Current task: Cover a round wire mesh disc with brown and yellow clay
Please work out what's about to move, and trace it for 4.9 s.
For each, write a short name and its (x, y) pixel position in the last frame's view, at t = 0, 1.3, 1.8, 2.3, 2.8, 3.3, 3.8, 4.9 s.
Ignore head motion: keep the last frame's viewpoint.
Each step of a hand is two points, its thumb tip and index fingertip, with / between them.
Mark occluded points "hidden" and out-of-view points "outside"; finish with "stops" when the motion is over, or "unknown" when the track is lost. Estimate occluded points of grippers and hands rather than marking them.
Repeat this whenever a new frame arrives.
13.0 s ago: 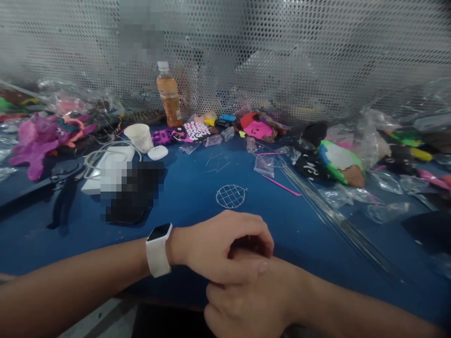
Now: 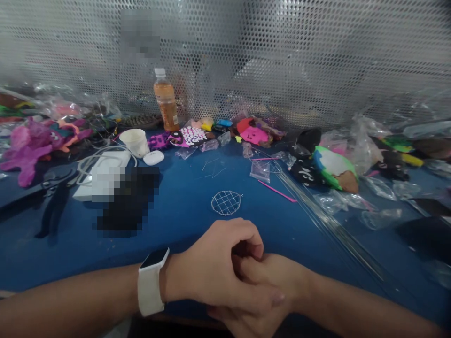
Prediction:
flat brown clay piece: (244, 236) (244, 236) (244, 236) (244, 236) (244, 236) (242, 237) (248, 217) (247, 208)
left hand: (283, 312)/(252, 263) (275, 321)/(282, 309) (277, 319)/(288, 307) (276, 327)/(314, 306) (218, 194)/(227, 193) (223, 207)/(236, 201) (237, 208)/(241, 201) (236, 204)/(234, 218)

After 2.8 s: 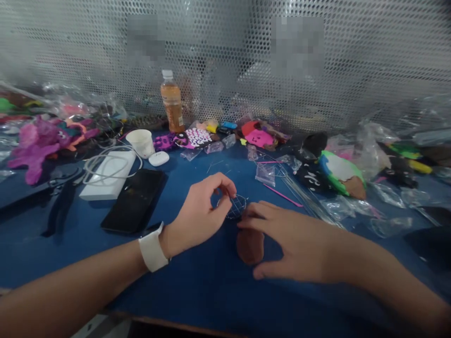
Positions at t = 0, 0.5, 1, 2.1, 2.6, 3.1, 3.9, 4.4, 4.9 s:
flat brown clay piece: (250, 245) (248, 239) (255, 221) (256, 212) (257, 211) (246, 214) (244, 222) (246, 214) (252, 207)
left hand: (225, 198)/(235, 197) (229, 211)/(243, 206) (245, 213)/(248, 206) (244, 209)/(241, 223) (251, 214)/(250, 203) (242, 203)/(252, 201) (246, 206)/(247, 208) (244, 210)/(250, 206) (251, 214)/(253, 205)
right hand: (253, 271)/(244, 244) (257, 269)/(248, 251) (253, 231)/(247, 225) (247, 212)/(241, 203) (258, 199)/(252, 198) (254, 205)/(251, 197) (251, 212)/(247, 203) (253, 207)/(251, 205) (259, 202)/(254, 196)

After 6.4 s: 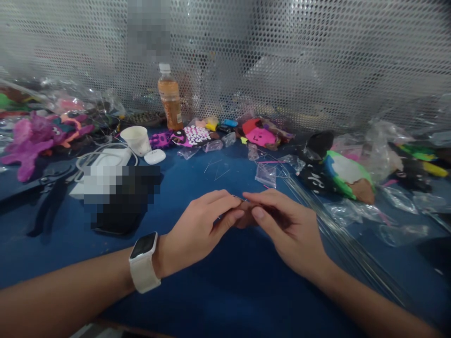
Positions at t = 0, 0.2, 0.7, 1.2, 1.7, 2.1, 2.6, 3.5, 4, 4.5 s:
round wire mesh disc: (240, 202) (238, 200) (234, 202) (232, 205) (229, 208) (233, 212) (231, 208) (244, 199) (244, 205) (246, 207)
flat brown clay piece: (247, 216) (247, 217) (250, 211) (253, 209) (256, 196) (254, 204) (248, 209) (249, 209) (255, 205) (258, 210)
left hand: (241, 211)/(243, 221) (243, 214)/(243, 225) (245, 213)/(238, 221) (243, 209)/(240, 222) (230, 201)/(228, 191) (232, 220)/(235, 206) (242, 231)/(246, 215) (246, 215)/(254, 205) (244, 202)/(259, 199) (247, 206)/(261, 202)
right hand: (253, 209)/(243, 198) (251, 211)/(244, 207) (254, 205)/(248, 196) (255, 200)/(249, 199) (253, 195)/(250, 181) (252, 200)/(255, 184) (248, 205)/(249, 193) (246, 205)/(243, 193) (257, 197)/(252, 190) (254, 208)/(244, 194)

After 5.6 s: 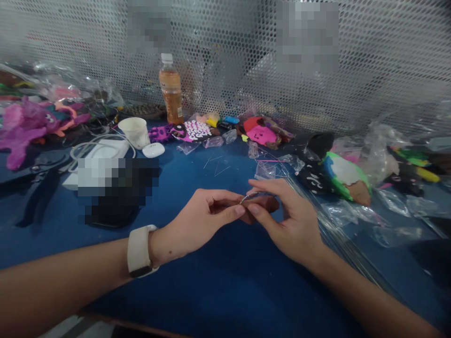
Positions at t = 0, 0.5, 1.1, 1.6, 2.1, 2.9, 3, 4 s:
round wire mesh disc: (256, 197) (249, 201) (243, 200) (242, 196) (240, 201) (243, 204) (243, 204) (242, 198)
flat brown clay piece: (257, 207) (249, 212) (243, 211) (240, 208) (242, 211) (242, 213) (243, 213) (242, 208)
left hand: (249, 209)/(257, 208) (246, 208)/(252, 213) (244, 204)/(247, 210) (243, 198)/(243, 202) (242, 204)/(244, 203) (245, 204)/(246, 212) (244, 204)/(245, 214) (243, 202)/(243, 201)
right hand: (251, 204)/(244, 188) (248, 204)/(246, 198) (246, 205)/(241, 199) (248, 203)/(243, 198) (249, 205)/(243, 204) (248, 205)/(245, 204) (248, 206)/(245, 205) (249, 202)/(244, 200)

